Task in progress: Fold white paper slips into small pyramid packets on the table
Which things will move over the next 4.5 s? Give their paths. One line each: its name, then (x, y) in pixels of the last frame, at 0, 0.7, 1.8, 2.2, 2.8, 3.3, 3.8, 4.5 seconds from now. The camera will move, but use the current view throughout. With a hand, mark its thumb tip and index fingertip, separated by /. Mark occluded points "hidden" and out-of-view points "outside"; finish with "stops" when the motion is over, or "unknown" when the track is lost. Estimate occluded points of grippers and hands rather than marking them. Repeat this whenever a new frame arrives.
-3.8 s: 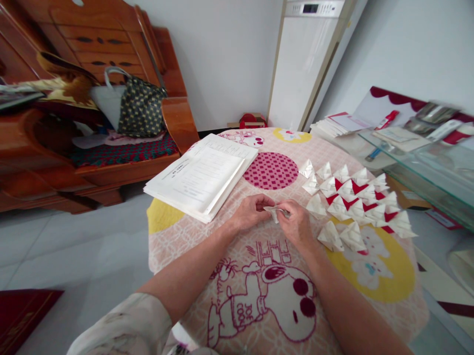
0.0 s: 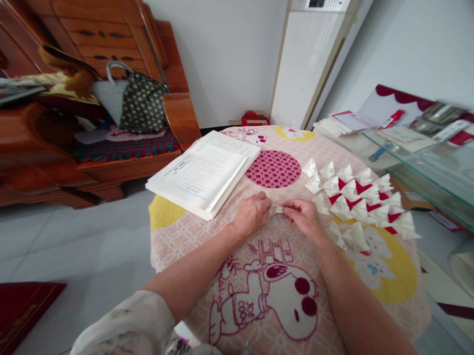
left hand: (267, 208)/(267, 213) (267, 207)/(268, 211) (269, 207)/(271, 211) (269, 206)/(271, 209) (270, 206)/(271, 210) (270, 212)/(271, 218) (279, 205)/(275, 204) (261, 187)/(260, 194)
right hand: (283, 209)/(281, 209) (279, 211)/(279, 207) (285, 203)/(282, 202) (281, 207)/(281, 201) (283, 204)/(281, 203) (286, 208)/(293, 223) (289, 205)/(293, 220) (288, 213)/(279, 210)

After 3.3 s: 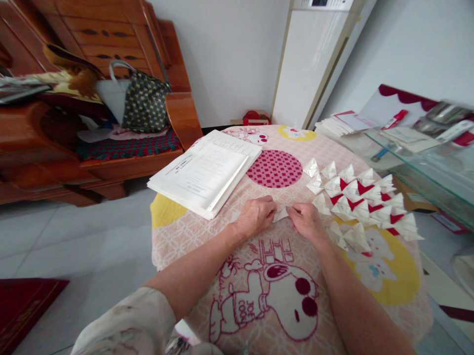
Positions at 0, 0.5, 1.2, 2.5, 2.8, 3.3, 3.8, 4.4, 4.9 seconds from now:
folded white paper pyramid packet: (281, 213) (278, 217) (273, 218) (390, 249) (409, 263) stops
left hand: (271, 212)/(272, 218) (280, 204)/(276, 204) (263, 187)/(261, 193) (262, 193)/(261, 198) stops
right hand: (287, 208)/(294, 223) (290, 205)/(294, 220) (289, 213)/(280, 210) (393, 253)/(380, 247) (364, 242)/(355, 239) (339, 242)/(334, 246) (354, 240)/(346, 241) (365, 242)/(359, 249) (363, 245)/(357, 250)

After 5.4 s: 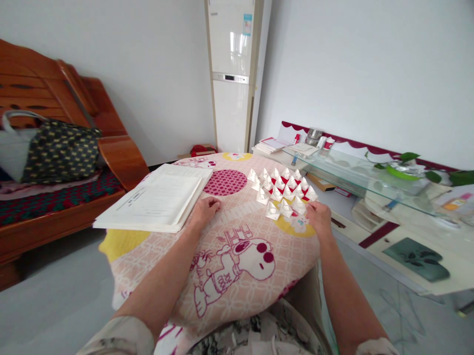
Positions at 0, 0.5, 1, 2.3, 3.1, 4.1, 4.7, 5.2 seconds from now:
white printed paper slip: (167, 196) (167, 196) (167, 196) (167, 196) (172, 189) (167, 186) (206, 188) (214, 198)
left hand: (220, 203)/(220, 207) (220, 203)/(219, 207) (220, 203)/(219, 207) (206, 199)/(210, 201) (180, 206)/(179, 205) (167, 203)/(171, 205) (199, 189)/(198, 196) (199, 187)/(199, 195)
right hand: (307, 205)/(304, 212) (300, 207)/(300, 210) (303, 210)/(300, 214) (228, 211)/(228, 217) (228, 213)/(231, 220) (228, 214)/(230, 220) (232, 195)/(228, 194) (232, 197)/(234, 193)

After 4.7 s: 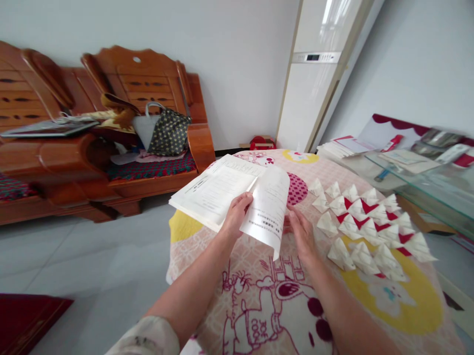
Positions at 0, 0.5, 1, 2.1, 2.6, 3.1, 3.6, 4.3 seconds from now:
white printed paper slip: (267, 208) (273, 222) (272, 231) (276, 211) (277, 217) (274, 221) stops
left hand: (256, 196)/(252, 203) (256, 196)/(253, 203) (261, 207)/(259, 185) (262, 218)/(261, 212) (259, 217)/(255, 220) (250, 217)/(247, 198) (252, 220)/(256, 212) (251, 219)/(254, 212)
right hand: (290, 212)/(284, 207) (290, 214)/(290, 206) (297, 224)/(295, 218) (299, 217)/(301, 221) (298, 227)/(299, 233) (297, 228)/(296, 223) (298, 233)/(295, 222) (299, 235)/(294, 227)

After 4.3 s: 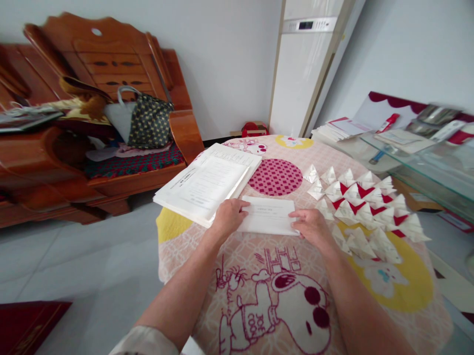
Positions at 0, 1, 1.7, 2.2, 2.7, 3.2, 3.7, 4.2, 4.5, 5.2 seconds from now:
left hand: (244, 212)/(247, 204) (245, 212)/(249, 204) (245, 211)/(248, 202) (245, 211)/(247, 202) (245, 211)/(247, 202) (245, 210)/(256, 208) (263, 225)/(274, 216) (263, 231)/(274, 215) stops
right hand: (295, 225)/(289, 216) (297, 224)/(290, 216) (297, 224)/(290, 216) (297, 224)/(290, 216) (297, 224)/(290, 215) (297, 224)/(290, 215) (298, 222)/(291, 214) (293, 218)/(288, 213) (278, 229)/(273, 231) (297, 237)/(293, 238)

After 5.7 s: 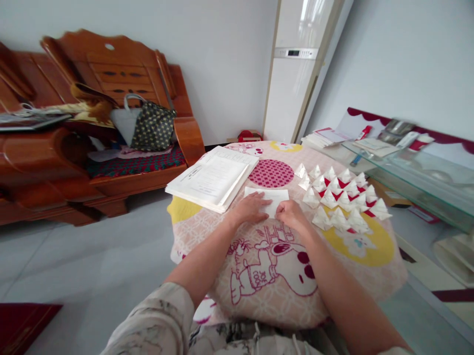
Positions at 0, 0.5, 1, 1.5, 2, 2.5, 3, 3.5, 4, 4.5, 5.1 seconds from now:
white printed paper slip: (267, 202) (267, 203) (268, 202) (265, 197) (277, 213) (271, 218) (268, 225) (267, 237) (271, 220) (273, 254) (271, 257)
left hand: (266, 216)/(270, 202) (248, 213)/(260, 202) (243, 211)/(256, 202) (264, 210)/(262, 214) (270, 214)/(278, 201) (267, 212)/(282, 201) (269, 207)/(271, 208) (284, 199)/(279, 203) (284, 193)/(278, 198) (271, 207)/(270, 212) (278, 221)/(273, 220)
right hand: (278, 216)/(276, 217) (289, 217)/(287, 218) (298, 215)/(292, 216) (296, 209)/(289, 219) (286, 214)/(289, 225) (280, 216)/(283, 228) (276, 219)/(275, 215) (310, 202)/(293, 194) (297, 206)/(293, 207) (290, 217)/(292, 221) (280, 219)/(281, 222)

